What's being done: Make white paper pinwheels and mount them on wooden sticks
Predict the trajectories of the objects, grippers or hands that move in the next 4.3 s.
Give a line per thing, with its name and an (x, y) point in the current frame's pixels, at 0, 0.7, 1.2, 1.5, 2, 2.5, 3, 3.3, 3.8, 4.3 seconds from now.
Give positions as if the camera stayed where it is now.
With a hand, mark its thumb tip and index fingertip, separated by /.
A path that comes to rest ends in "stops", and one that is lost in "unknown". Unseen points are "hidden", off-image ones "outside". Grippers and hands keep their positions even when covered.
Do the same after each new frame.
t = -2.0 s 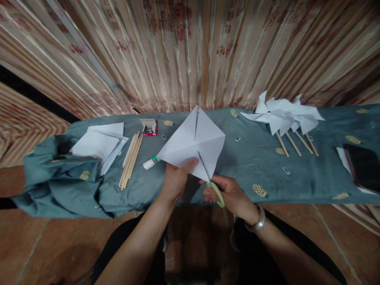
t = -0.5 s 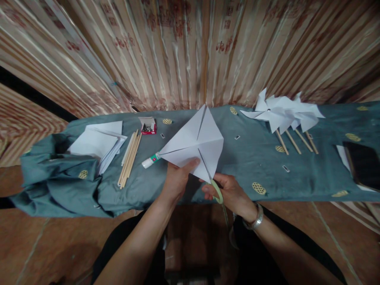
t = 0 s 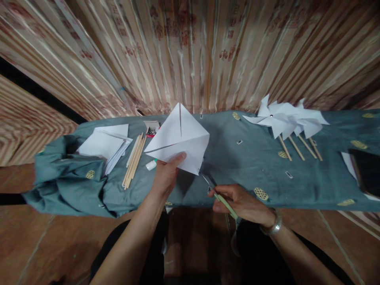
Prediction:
white paper square with diagonal cuts: (182, 141) (213, 166) (210, 152) (203, 154) (188, 145) stops
green-handled scissors: (215, 192) (244, 160) (236, 157) (229, 159) (225, 169) (213, 187) stops
left hand: (189, 153)/(179, 141) (212, 176)/(210, 169) (206, 163)/(213, 159) (214, 167)/(208, 157) (199, 158)/(193, 152) (196, 154)/(186, 142) stops
right hand: (211, 211)/(211, 203) (233, 173)/(233, 165) (223, 165)/(225, 160) (216, 166)/(219, 161) (216, 173)/(214, 173) (208, 202)/(207, 200) (207, 201)/(207, 199) stops

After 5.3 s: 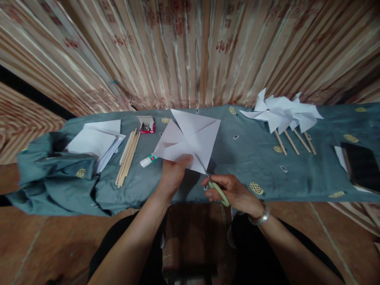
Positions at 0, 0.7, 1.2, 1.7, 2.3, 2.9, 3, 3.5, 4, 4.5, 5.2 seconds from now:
white paper square with diagonal cuts: (188, 140) (191, 142) (194, 143) (195, 144) (196, 144) (196, 146) (195, 146) (189, 142) (211, 154) (213, 160) (211, 159)
green-handled scissors: (211, 180) (211, 179) (211, 179) (212, 179) (213, 178) (214, 179) (214, 179) (223, 183) (248, 155) (247, 155) (252, 159)
left hand: (193, 155)/(186, 146) (196, 158)/(190, 151) (199, 159)/(191, 151) (200, 161)/(192, 152) (201, 161)/(194, 152) (201, 162)/(194, 154) (201, 163)/(194, 154) (195, 157)/(188, 147) (211, 169)/(205, 159) (196, 164)/(200, 149) (205, 173)/(207, 160)
right hand: (203, 195)/(202, 189) (203, 193)/(202, 188) (202, 192)/(201, 186) (202, 191)/(201, 185) (203, 189)/(206, 189) (203, 189)/(207, 190) (203, 190)/(208, 191) (219, 200)/(220, 194) (251, 167)/(256, 156) (246, 161)/(241, 156) (229, 169)/(222, 160)

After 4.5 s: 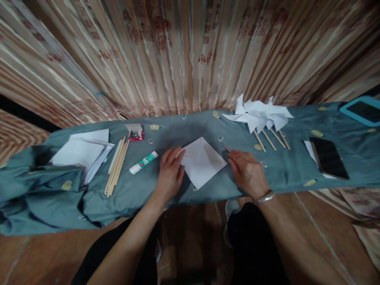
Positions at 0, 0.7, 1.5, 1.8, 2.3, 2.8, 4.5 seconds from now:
green and white glue tube: (144, 162) (144, 162) (144, 162) (144, 162) (144, 162) (144, 162) (215, 148)
left hand: (184, 167)/(187, 152) (194, 175)/(195, 162) (159, 168)/(163, 162) (122, 158)/(127, 156) (117, 158)/(121, 158) (129, 153)/(133, 153) (161, 159)/(164, 154)
right hand: (229, 161)/(225, 156) (216, 169)/(209, 162) (218, 167)/(215, 158) (199, 165)/(196, 159) (192, 158)/(188, 154) (197, 151)/(194, 147) (220, 137)/(215, 145)

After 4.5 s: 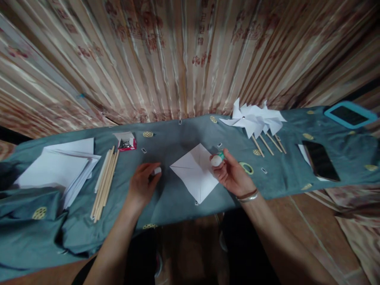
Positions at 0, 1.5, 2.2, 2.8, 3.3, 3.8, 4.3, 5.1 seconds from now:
green and white glue tube: (218, 158) (214, 159) (210, 157) (208, 157) (206, 158) (204, 161) (204, 164) (208, 166)
left hand: (158, 172)/(161, 165) (206, 190)/(205, 175) (205, 191)/(205, 176) stops
right hand: (223, 147)/(218, 156) (207, 158)/(208, 159) (202, 159)/(205, 159) (199, 162)/(203, 158) (197, 164)/(199, 160) (196, 166)/(198, 163) (197, 169)/(198, 165) (200, 172)/(200, 167)

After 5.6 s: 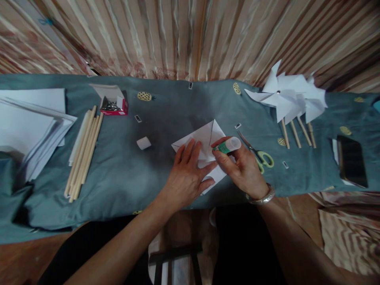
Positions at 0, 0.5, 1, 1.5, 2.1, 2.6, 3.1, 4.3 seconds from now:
green and white glue tube: (226, 146) (225, 142) (220, 141) (216, 145) (244, 133) (199, 151) (189, 153) (187, 161)
small white glue cap: (144, 143) (144, 143) (144, 143) (144, 143) (144, 143) (147, 142) (160, 150) (168, 161)
right hand: (215, 153)/(215, 147) (214, 148)/(214, 143) (209, 148)/(210, 143) (207, 152)/(206, 148) (254, 124)/(242, 129) (207, 143)/(202, 143) (198, 153)/(196, 146) (195, 159)/(194, 152)

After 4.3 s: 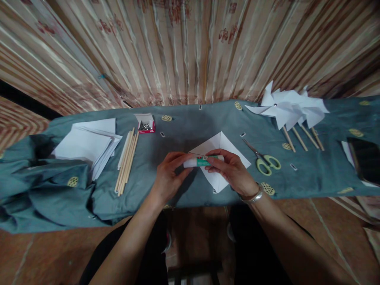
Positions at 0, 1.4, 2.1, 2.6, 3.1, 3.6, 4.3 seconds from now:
white paper square with diagonal cuts: (219, 160) (220, 158) (220, 158) (213, 169) stops
green and white glue tube: (203, 162) (160, 159) stops
small white glue cap: (188, 162) (172, 152) stops
left hand: (191, 167)/(194, 156) (208, 178)/(213, 173) (209, 172)/(213, 169) (215, 192)/(213, 187) (213, 188)/(215, 179) (212, 189)/(217, 184) (213, 185)/(218, 180)
right hand: (209, 159)/(207, 155) (237, 181)/(230, 172) (232, 184)/(227, 172) (227, 191)/(220, 189) (224, 183)/(219, 178) (223, 183)/(222, 185) (226, 182)/(221, 181)

